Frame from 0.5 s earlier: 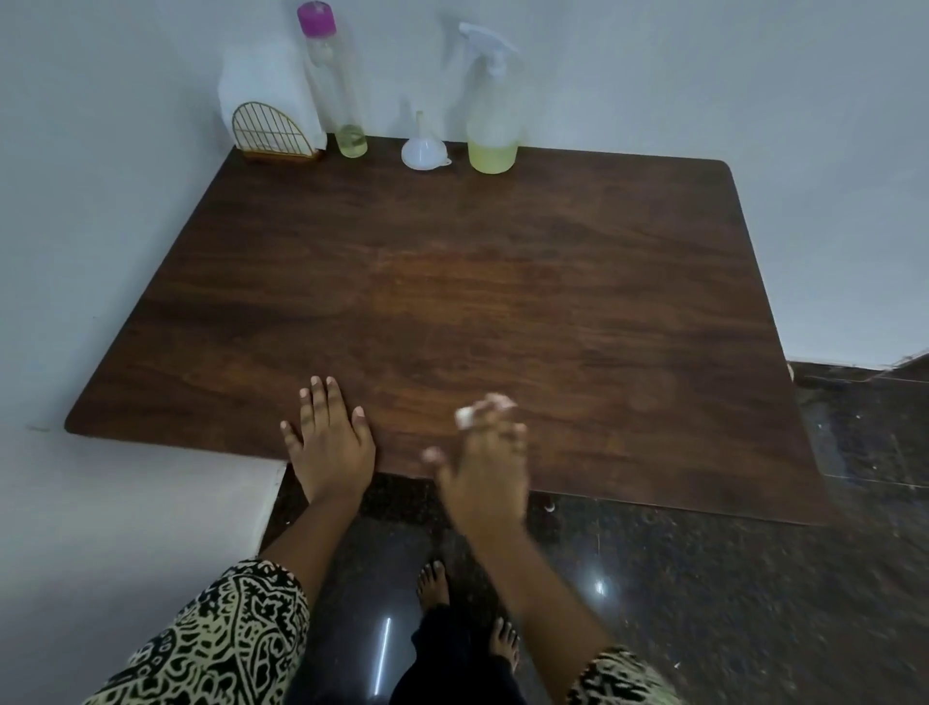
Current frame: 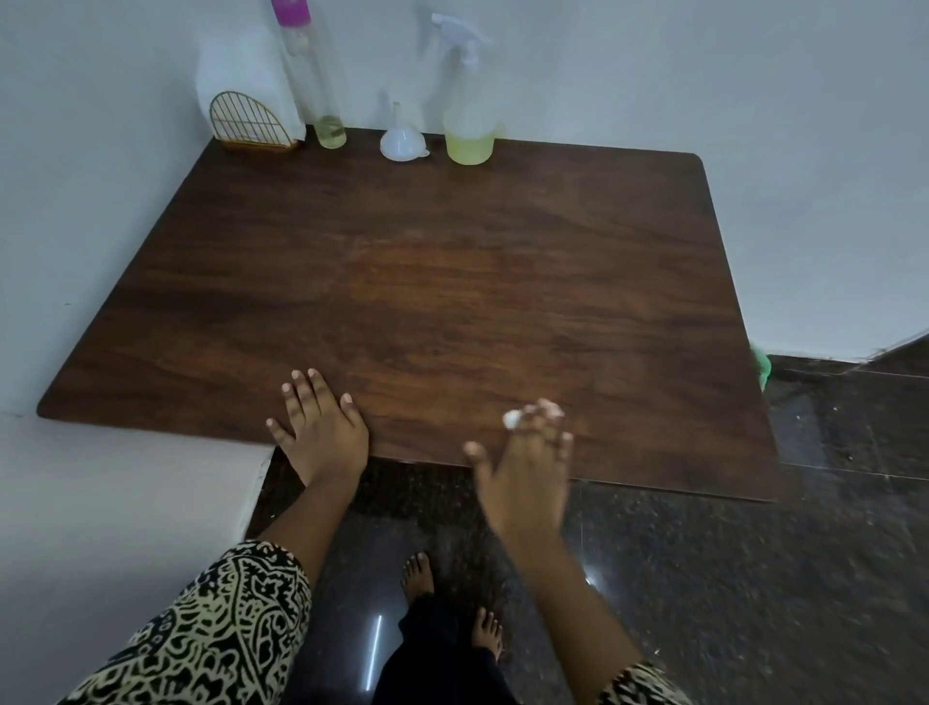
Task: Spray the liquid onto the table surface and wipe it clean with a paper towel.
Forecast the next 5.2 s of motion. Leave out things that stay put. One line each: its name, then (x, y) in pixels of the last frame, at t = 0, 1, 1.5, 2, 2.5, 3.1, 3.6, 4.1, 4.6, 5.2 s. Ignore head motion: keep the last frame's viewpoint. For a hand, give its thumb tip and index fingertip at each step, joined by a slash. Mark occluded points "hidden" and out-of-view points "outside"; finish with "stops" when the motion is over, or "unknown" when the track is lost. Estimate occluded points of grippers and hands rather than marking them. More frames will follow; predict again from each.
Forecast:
small crumpled white paper towel: (531, 416) (502, 340) (572, 335) (541, 283) (511, 253) (530, 323) (457, 363) (409, 422) (537, 427) (630, 318)
left hand: (341, 398)/(307, 375) (318, 404)/(315, 382) (328, 315)/(314, 294) (331, 301)/(317, 281) (330, 303)/(317, 283) (314, 305)/(309, 278) (321, 350)/(313, 321) (330, 380)/(322, 350) (450, 433)/(461, 400) (633, 315)/(638, 311)
right hand: (471, 441)/(534, 415) (475, 355)/(522, 331) (537, 346)/(594, 334) (496, 286)/(552, 277) (471, 257)/(518, 246) (497, 341)/(541, 321) (428, 390)/(471, 366) (379, 463)/(417, 438) (535, 438)/(533, 437) (649, 315)/(658, 290)

